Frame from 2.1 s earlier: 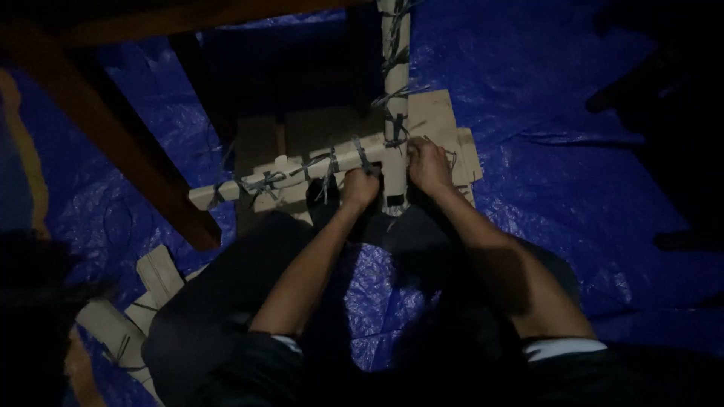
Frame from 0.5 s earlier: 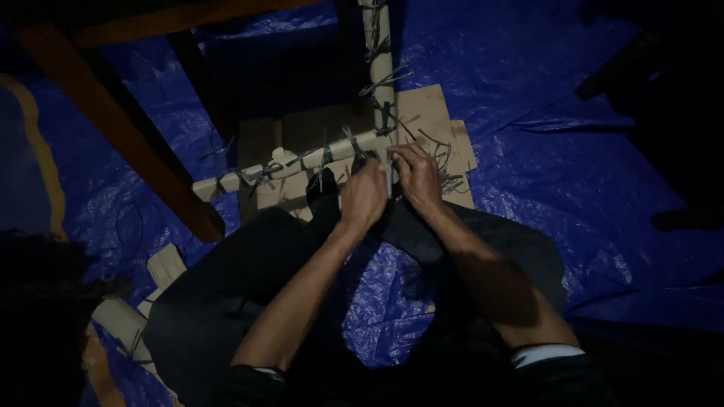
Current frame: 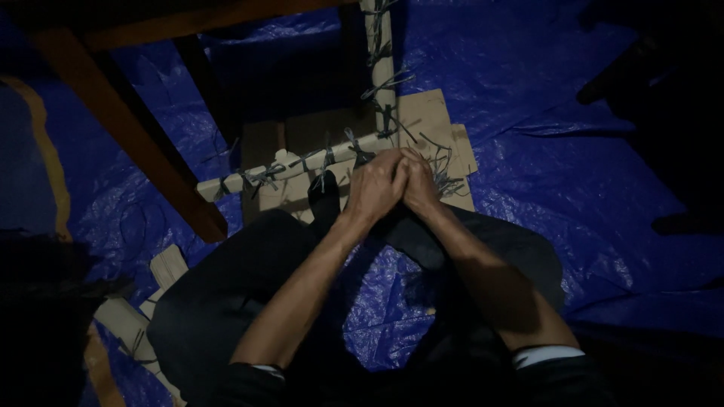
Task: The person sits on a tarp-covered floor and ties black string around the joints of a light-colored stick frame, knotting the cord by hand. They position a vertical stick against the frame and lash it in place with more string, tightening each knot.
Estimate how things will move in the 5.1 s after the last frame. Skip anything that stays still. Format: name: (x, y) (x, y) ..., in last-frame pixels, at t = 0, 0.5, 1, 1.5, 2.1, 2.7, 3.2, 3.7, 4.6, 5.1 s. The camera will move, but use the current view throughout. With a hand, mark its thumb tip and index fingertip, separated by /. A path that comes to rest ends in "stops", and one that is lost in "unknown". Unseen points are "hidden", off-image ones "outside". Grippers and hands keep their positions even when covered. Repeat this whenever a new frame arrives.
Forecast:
piece of dark string: (402, 162) (382, 156) (390, 155) (393, 151) (387, 154) (385, 148) (393, 147) stops
left hand: (405, 162)/(402, 156) (377, 156)/(384, 150) (387, 153)/(390, 172) (360, 158)/(369, 155) (369, 156)/(374, 156) (372, 150)/(370, 146) (390, 149)/(392, 142) (378, 150)/(391, 135) (387, 147)/(389, 139) (375, 138)/(370, 130)
right hand: (388, 168)/(385, 154) (389, 155)/(382, 155) (394, 162)/(391, 155) (416, 144)/(417, 142) (400, 148)/(399, 150) (395, 145)/(395, 144) (396, 156)/(394, 154) (394, 144)/(390, 143) (398, 147)/(402, 143) (413, 142)/(410, 142)

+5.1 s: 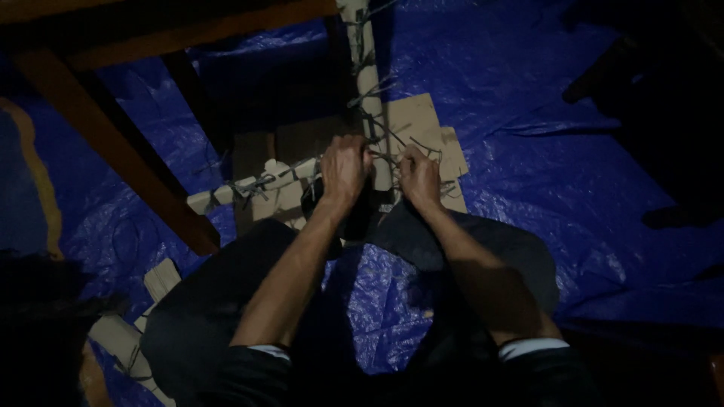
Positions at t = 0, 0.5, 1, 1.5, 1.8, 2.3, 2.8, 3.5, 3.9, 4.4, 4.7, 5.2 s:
piece of dark string: hidden hidden hidden hidden hidden hidden (418, 191) (381, 205) (374, 200) (360, 193) (371, 192) (381, 188)
left hand: (366, 154)/(360, 146) (369, 182)/(371, 165) (372, 232)/(375, 224) (371, 228)/(370, 219) (371, 230)/(372, 221) (369, 233)/(371, 225) (377, 221)/(376, 215) (373, 190)/(381, 205) (363, 188)/(372, 186) (354, 187)/(360, 184) (362, 185)/(369, 183) (358, 185)/(357, 186)
right hand: (404, 155)/(401, 155) (452, 163)/(452, 164) (414, 222)/(418, 221) (418, 206)/(422, 207) (399, 230)/(413, 229) (423, 200)/(426, 203) (420, 182)/(415, 178) (385, 203)/(375, 209) (382, 202)/(376, 209) (433, 179)/(432, 176) (384, 204)/(379, 210) (405, 184)/(403, 181)

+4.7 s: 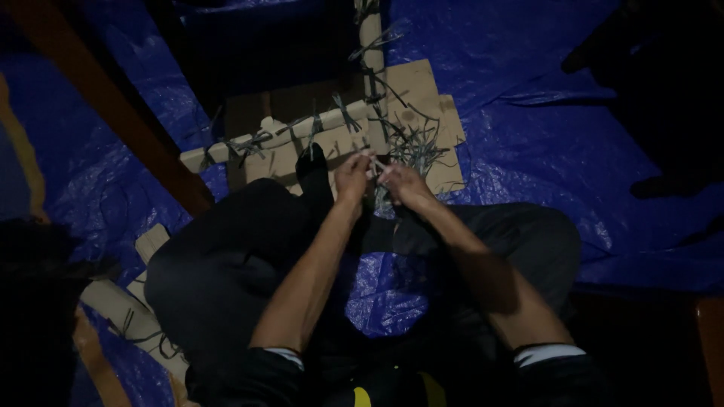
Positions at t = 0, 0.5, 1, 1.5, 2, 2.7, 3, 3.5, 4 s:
left hand: (365, 154)/(372, 152) (360, 154)/(359, 156) (357, 154)/(357, 154) (355, 150)/(358, 150) (346, 150)/(345, 148) (346, 154)/(348, 154) (346, 154)/(347, 155) (348, 157)/(350, 159) (364, 161)/(362, 162)
right hand: (387, 174)/(382, 180) (408, 155)/(406, 152) (396, 150)/(400, 139) (396, 157)/(397, 159) (388, 184)/(380, 185) (374, 180)/(375, 171) (375, 174)/(375, 167) (422, 149)/(417, 153) (393, 148)/(392, 143)

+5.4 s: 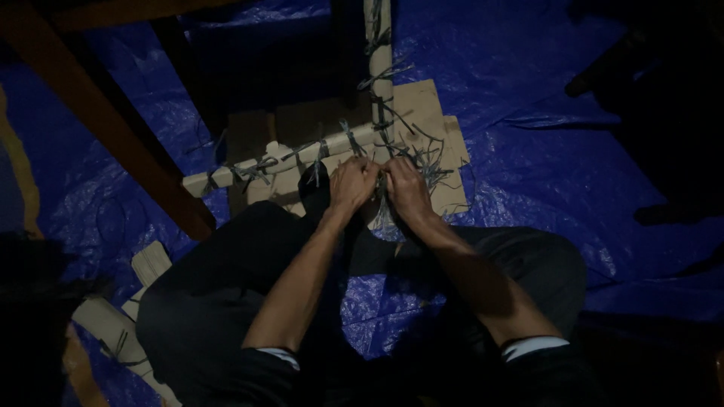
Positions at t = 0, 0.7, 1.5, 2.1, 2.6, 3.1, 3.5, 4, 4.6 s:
left hand: (376, 166)/(370, 167) (348, 162)/(355, 164) (348, 158)/(354, 159) (367, 166)/(368, 168) (372, 166)/(371, 167) (373, 171)/(373, 169) (371, 172)/(368, 168) (377, 171)/(378, 167) (358, 164)/(356, 159)
right hand: (386, 176)/(386, 171) (406, 170)/(406, 171) (392, 169)/(396, 174) (395, 171)/(396, 170) (377, 181)/(375, 182) (380, 177)/(379, 178) (379, 175)/(378, 171) (386, 169)/(379, 174) (395, 172)/(390, 171)

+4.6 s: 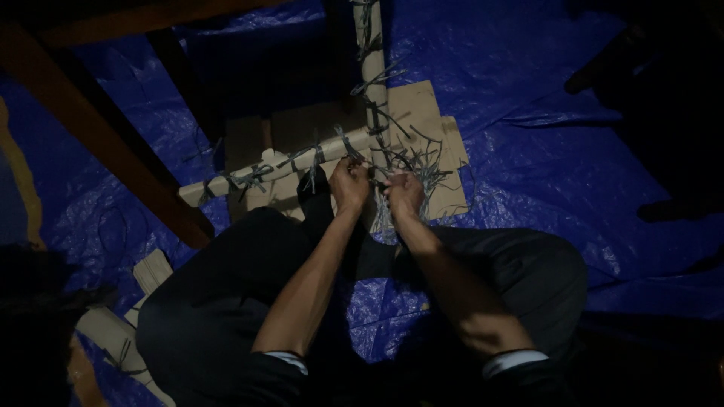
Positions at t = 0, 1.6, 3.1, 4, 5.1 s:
wooden chair frame partly wrapped in cardboard: (279, 165) (281, 173) (252, 185) (265, 160) (265, 160)
left hand: (360, 165)/(358, 161) (135, 112)/(62, 98) (151, 122)/(94, 109) (236, 235)/(240, 237) (298, 244)/(297, 247)

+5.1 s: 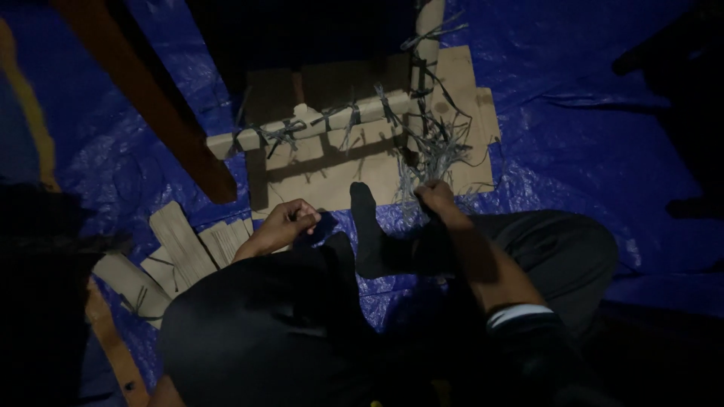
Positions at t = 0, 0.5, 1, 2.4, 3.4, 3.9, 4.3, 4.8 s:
bundle of gray-black strings: (433, 162) (430, 161) (403, 169) (413, 138) (429, 170) stops
piece of dark string: (316, 215) (298, 172) (323, 142) (324, 126) (317, 144) (343, 130) (337, 133) (298, 107)
left hand: (317, 216)/(315, 220) (293, 168)/(296, 170) (325, 145)/(327, 136) (329, 108)/(335, 99) (320, 107)/(332, 101) (338, 119)/(346, 107) (243, 135)/(249, 114) (223, 254)/(198, 254)
right hand: (419, 186)/(428, 184) (431, 167)/(434, 160) (396, 168)/(387, 180) (415, 144)/(407, 152) (451, 174)/(464, 172) (351, 117)/(337, 115) (334, 127)/(334, 125) (303, 113)/(310, 106)

